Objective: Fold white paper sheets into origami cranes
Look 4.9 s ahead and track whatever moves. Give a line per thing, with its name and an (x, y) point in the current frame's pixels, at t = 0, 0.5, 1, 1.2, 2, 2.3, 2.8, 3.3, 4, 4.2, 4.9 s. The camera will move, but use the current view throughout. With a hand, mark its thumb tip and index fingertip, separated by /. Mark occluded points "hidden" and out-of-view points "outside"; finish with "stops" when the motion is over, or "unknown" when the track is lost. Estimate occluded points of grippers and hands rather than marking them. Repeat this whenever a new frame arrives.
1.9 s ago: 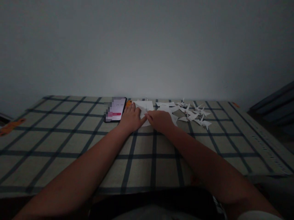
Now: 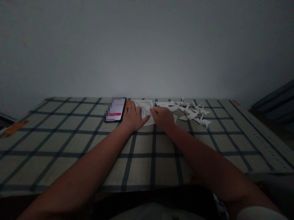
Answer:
white printed paper sheet: (146, 108) (152, 101) (154, 100) (157, 99) (173, 91) (147, 95) (138, 102) (143, 105) stops
left hand: (149, 116)/(139, 109) (149, 116)/(139, 109) (149, 116)/(142, 105) (150, 115)/(143, 105) (150, 115)/(143, 105) (144, 107)/(146, 102) (137, 104)/(141, 99) (148, 111)/(146, 102) (147, 110)/(145, 101) (148, 110)/(144, 101) (148, 110)/(146, 104)
right hand: (151, 109)/(153, 116) (158, 102)/(161, 111) (159, 101)/(161, 111) (164, 99)/(165, 110) (183, 91)/(182, 106) (155, 110)/(149, 107) (147, 119)/(147, 117) (151, 107)/(154, 109) (152, 109)/(151, 108) (152, 107)/(152, 111) (152, 107)/(152, 111)

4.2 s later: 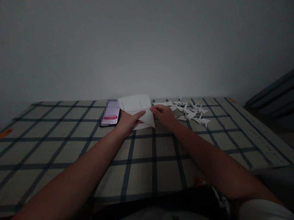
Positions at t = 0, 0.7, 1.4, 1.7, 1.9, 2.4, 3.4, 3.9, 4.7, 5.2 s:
white printed paper sheet: (139, 107) (140, 106) (137, 104) (139, 106) (139, 106) (140, 106) (143, 105) (142, 108) (135, 102) (137, 99)
left hand: (146, 112)/(141, 103) (146, 111)/(144, 105) (143, 110)/(140, 103) (145, 113)/(144, 107) (146, 113)/(144, 108) (146, 113)/(144, 107) (137, 105)/(136, 106) unknown

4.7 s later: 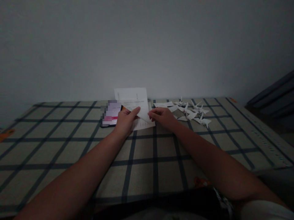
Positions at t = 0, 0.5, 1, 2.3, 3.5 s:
left hand: (141, 107)/(140, 109) (147, 113)/(144, 119) (144, 112)/(141, 118) (147, 114)/(144, 119) (147, 114)/(145, 118)

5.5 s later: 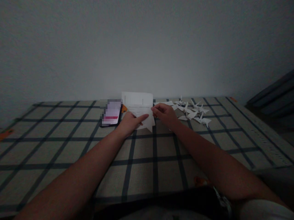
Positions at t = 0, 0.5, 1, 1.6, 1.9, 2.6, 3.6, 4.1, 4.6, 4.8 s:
white printed paper sheet: (141, 107) (141, 107) (145, 104) (146, 105) (144, 105) (143, 109) (141, 102) (142, 102) (145, 102) (146, 99)
left hand: (148, 116)/(148, 113) (149, 116)/(148, 113) (143, 108)/(142, 117) (140, 105)/(140, 111) (138, 106)/(136, 112) (127, 103)/(128, 108) (147, 111)/(144, 117) (149, 114)/(144, 119) (151, 116)/(146, 121) (151, 117)/(146, 122)

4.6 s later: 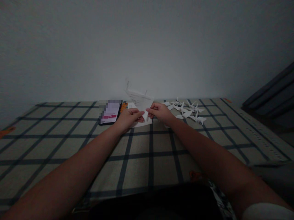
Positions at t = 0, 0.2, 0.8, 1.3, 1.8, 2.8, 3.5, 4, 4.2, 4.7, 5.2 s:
white printed paper sheet: (142, 100) (143, 97) (147, 96) (142, 103) (142, 107) (144, 104) (144, 103) (145, 102) (143, 103) (142, 97) (145, 98)
left hand: (147, 112)/(142, 118) (147, 113)/(143, 119) (149, 117)/(146, 122) (140, 106)/(138, 111) (139, 104)/(139, 109) (141, 106)/(138, 113) (143, 107)/(142, 114) (146, 113)/(143, 118) (143, 110)/(139, 116) (138, 105)/(137, 109) (138, 107)/(136, 113)
right hand: (145, 110)/(149, 112) (145, 109)/(149, 112) (147, 104)/(151, 109) (146, 109)/(147, 112) (147, 107)/(150, 110) (150, 104)/(153, 108) (148, 104)/(153, 109) (148, 104)/(153, 109) (147, 105)/(152, 110) (154, 95)/(154, 97) (152, 100)/(154, 101)

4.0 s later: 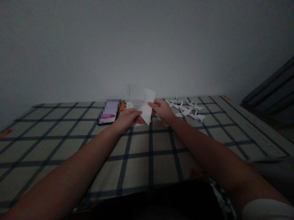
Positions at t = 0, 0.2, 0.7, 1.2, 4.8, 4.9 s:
white printed paper sheet: (143, 101) (142, 102) (140, 96) (144, 97) (139, 108) (138, 107)
left hand: (144, 112)/(142, 117) (142, 109)/(138, 115) (137, 104)/(135, 108) (136, 106)/(135, 112) (144, 113)/(140, 119) (144, 112)/(140, 118)
right hand: (147, 103)/(152, 108) (146, 103)/(151, 109) (153, 93)/(152, 96) (151, 99)/(153, 100) (145, 106)/(147, 109) (145, 107)/(145, 109)

